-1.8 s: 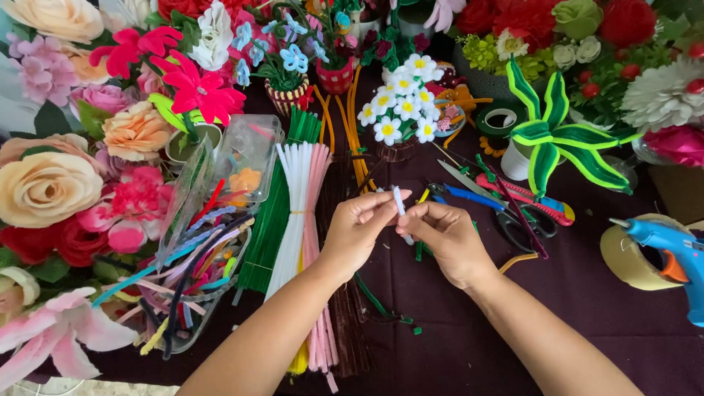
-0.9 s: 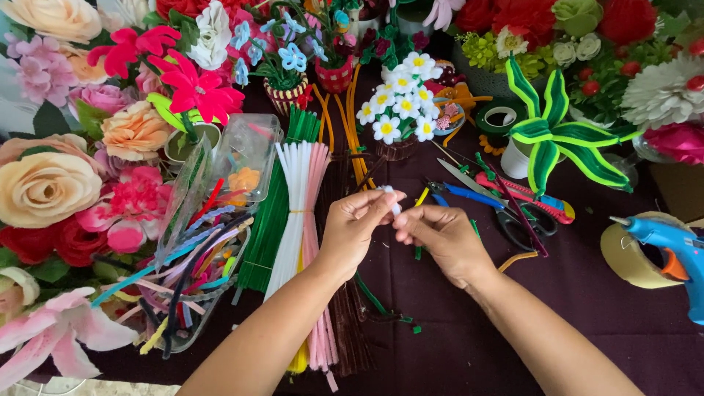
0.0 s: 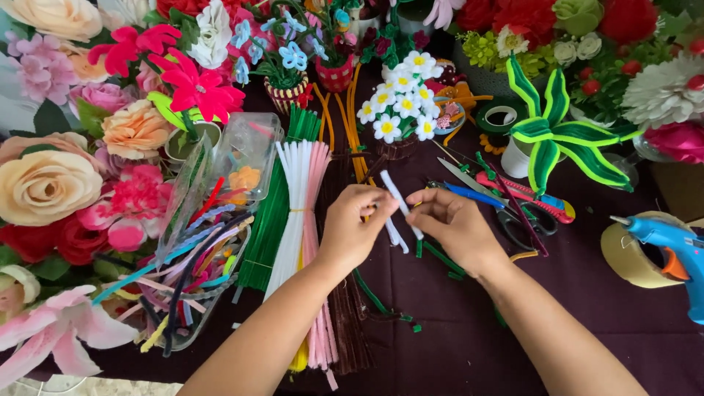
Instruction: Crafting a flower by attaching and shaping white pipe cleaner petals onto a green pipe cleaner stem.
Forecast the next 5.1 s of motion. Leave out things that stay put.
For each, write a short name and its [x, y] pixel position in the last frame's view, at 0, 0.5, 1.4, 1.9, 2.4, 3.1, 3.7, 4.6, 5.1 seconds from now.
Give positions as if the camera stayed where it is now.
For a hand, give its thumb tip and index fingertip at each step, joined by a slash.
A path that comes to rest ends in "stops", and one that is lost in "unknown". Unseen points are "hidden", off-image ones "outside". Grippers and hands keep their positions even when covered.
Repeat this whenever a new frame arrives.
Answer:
short white pipe cleaner piece: [400, 202] [393, 215] [398, 202] [402, 211] [405, 231] [393, 201] [379, 210] [399, 219] [399, 219]
short white pipe cleaner piece: [393, 230] [393, 230] [393, 230] [393, 230] [393, 230] [393, 230] [393, 219] [377, 195] [373, 192]
left hand: [399, 200]/[394, 195] [393, 197]/[396, 195] [400, 201]/[402, 192] [406, 208]/[408, 201] [412, 223]/[416, 223] [400, 200]/[402, 195] [379, 193]/[384, 181] [382, 184]/[386, 179] [383, 190]/[383, 181]
right hand: [412, 220]/[406, 204] [399, 224]/[392, 216] [400, 222]/[398, 223] [413, 200]/[409, 192] [412, 211]/[408, 215] [398, 221]/[394, 223] [408, 240]/[404, 225] [408, 218]/[401, 204] [400, 226]/[397, 226]

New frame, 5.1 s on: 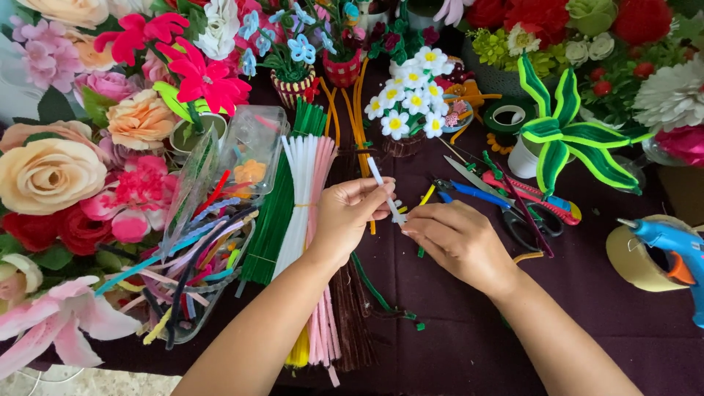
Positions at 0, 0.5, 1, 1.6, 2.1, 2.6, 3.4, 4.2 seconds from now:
short white pipe cleaner piece: [385, 189] [387, 193] [405, 217] [412, 199] [405, 199] [393, 193] stops
green pipe cleaner stem: [489, 238] [489, 238] [489, 238] [489, 238] [489, 238] [489, 238] [489, 238] [507, 257]
left hand: [391, 188]/[391, 179] [387, 184]/[389, 171] [406, 211]/[406, 190] [410, 203]/[417, 196] [409, 197]/[414, 196] [397, 189]/[399, 177] [394, 188]/[391, 180] [393, 190]/[388, 176]
right hand: [409, 225]/[406, 225] [413, 221]/[411, 223] [410, 222]/[402, 219] [410, 212]/[409, 222] [406, 217]/[401, 224] [430, 212]/[426, 212] [460, 241]/[468, 242] [482, 215]/[473, 210]

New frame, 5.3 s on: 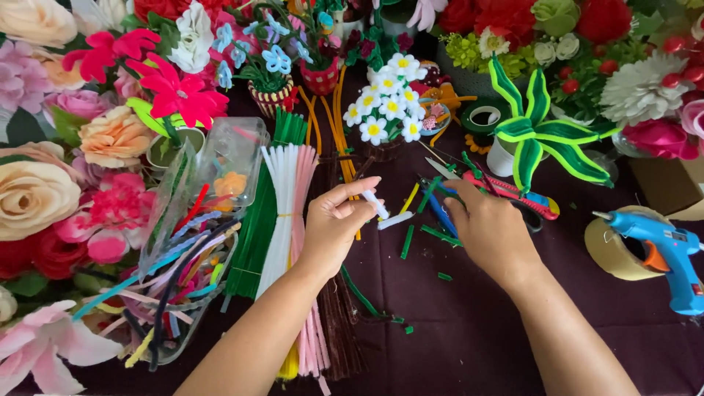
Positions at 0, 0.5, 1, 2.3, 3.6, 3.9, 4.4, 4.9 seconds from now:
short white pipe cleaner piece: [395, 220] [395, 220] [395, 220] [397, 219] [397, 207] [396, 205] [403, 212] [421, 207]
short white pipe cleaner piece: [375, 204] [374, 202] [379, 202] [418, 179] [402, 215] [402, 215] [405, 218] [428, 209]
green pipe cleaner stem: [449, 191] [404, 214] [404, 213] [432, 187] [411, 203] [411, 202] [424, 217] [437, 231]
left hand: [375, 207]/[375, 175] [380, 208]/[378, 177] [381, 203]/[375, 186] [396, 229]/[395, 220] [395, 219]/[395, 216] [395, 220]/[396, 215] [398, 223]/[398, 223] [377, 219]/[378, 205]
right hand: [453, 203]/[447, 188] [411, 214]/[401, 212] [410, 210]/[400, 217] [436, 195]/[437, 195] [412, 207]/[408, 220] [413, 205]/[410, 220] [412, 205]/[406, 214] [434, 194]/[427, 193]

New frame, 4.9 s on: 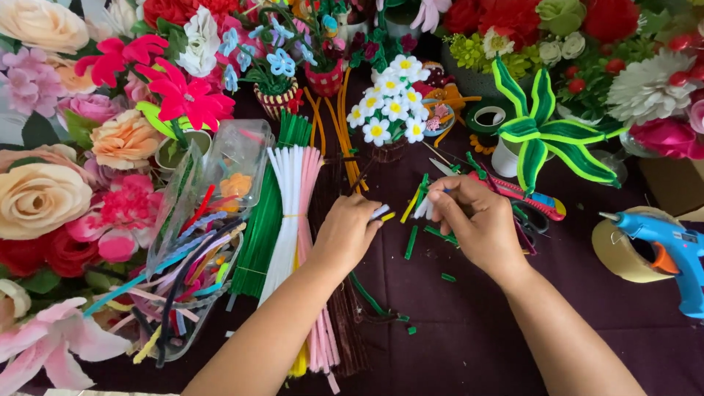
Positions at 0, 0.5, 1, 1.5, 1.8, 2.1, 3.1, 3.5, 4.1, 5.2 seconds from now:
short white pipe cleaner piece: [380, 211] [382, 193] [389, 200] [398, 204] [404, 209] [407, 208] [398, 209] [397, 207] [393, 205] [393, 228]
short white pipe cleaner piece: [422, 208] [407, 221] [402, 226] [400, 231] [401, 235] [404, 232] [403, 232] [402, 233] [402, 230] [392, 232]
short white pipe cleaner piece: [429, 210] [414, 223] [408, 228] [406, 232] [408, 238] [412, 235] [412, 232] [410, 234] [409, 232] [396, 232]
green pipe cleaner stem: [438, 232] [409, 203] [403, 206] [401, 212] stops
left hand: [380, 220]/[381, 206] [383, 205]/[383, 192] [389, 213]/[389, 191] [396, 220]/[395, 192] [395, 227]/[403, 200] [392, 227]/[398, 191] [392, 223]/[397, 207] [401, 225]/[401, 211] [391, 218]/[396, 201] [397, 215]/[399, 209]
right hand: [436, 195]/[429, 194] [418, 206]/[413, 206] [411, 211]/[405, 210] [409, 215]/[401, 209] [407, 218]/[403, 209] [412, 215]/[405, 213] [411, 212]/[406, 216] [414, 215]/[402, 215] [411, 213]/[403, 213] [405, 215]/[398, 206]

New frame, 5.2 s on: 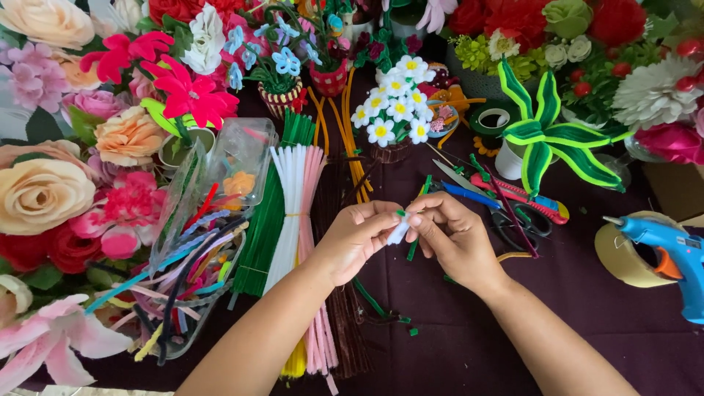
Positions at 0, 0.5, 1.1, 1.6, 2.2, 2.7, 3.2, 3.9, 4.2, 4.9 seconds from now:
short white pipe cleaner piece: [397, 230] [400, 233] [394, 203] [403, 224] [400, 226] [397, 226] [405, 226] [397, 224] hidden hidden
short white pipe cleaner piece: [396, 233] [399, 237] [395, 203] [404, 224] [403, 228] [398, 227] hidden hidden hidden hidden
short white pipe cleaner piece: [400, 233] [401, 237] [397, 204] [405, 225] [404, 228] [399, 227] hidden hidden hidden hidden
green pipe cleaner stem: [404, 215] [403, 212] [418, 217] [432, 264] [429, 232] [427, 232] [414, 228] [423, 229] [404, 227] [408, 224]
left hand: [401, 217]/[403, 210] [404, 222]/[420, 235] [387, 207]/[390, 228] [405, 226]/[399, 247] [404, 226]/[377, 248] [408, 233]/[395, 231] [405, 227]/[394, 243] [394, 224]/[382, 249] [392, 231]/[382, 255] [397, 225]/[398, 222]
right hand: [409, 217]/[402, 208] [415, 215]/[407, 208] [411, 214]/[416, 183] [403, 242]/[385, 213] [411, 232]/[404, 221] [411, 233]/[405, 222] [410, 216]/[401, 219] [404, 230]/[403, 218] [408, 229]/[405, 225] [412, 220]/[407, 220]

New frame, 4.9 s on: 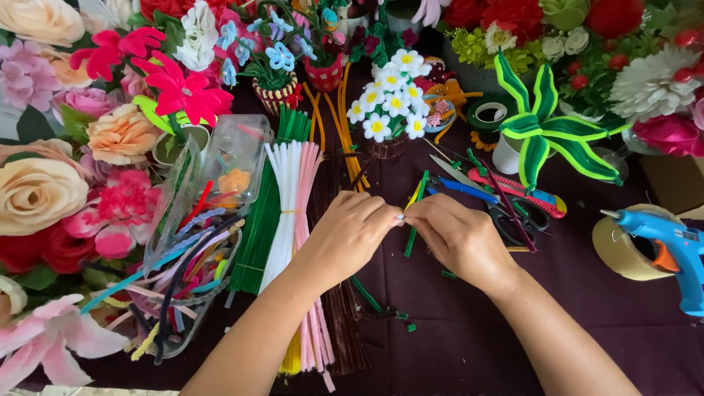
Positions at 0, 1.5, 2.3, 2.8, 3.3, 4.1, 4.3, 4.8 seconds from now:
short white pipe cleaner piece: hidden hidden hidden hidden [370, 249] [383, 219] [386, 212] [393, 195]
green pipe cleaner stem: [405, 220] [423, 178] [492, 176] [479, 175] [473, 188] [437, 220] [408, 224] [437, 210]
left hand: [394, 221]/[396, 218] [389, 224]/[400, 243] [397, 230]/[403, 252] [396, 227]/[396, 236] [395, 226]/[394, 255] [395, 225]/[406, 250] [394, 225]/[397, 239] [410, 224]/[398, 185]
right hand: [409, 216]/[404, 215] [416, 218]/[414, 217] [419, 222]/[414, 220] [412, 221]/[416, 225] [431, 219]/[421, 232] [426, 225]/[412, 221] [419, 217]/[410, 217] [421, 208]/[420, 204]

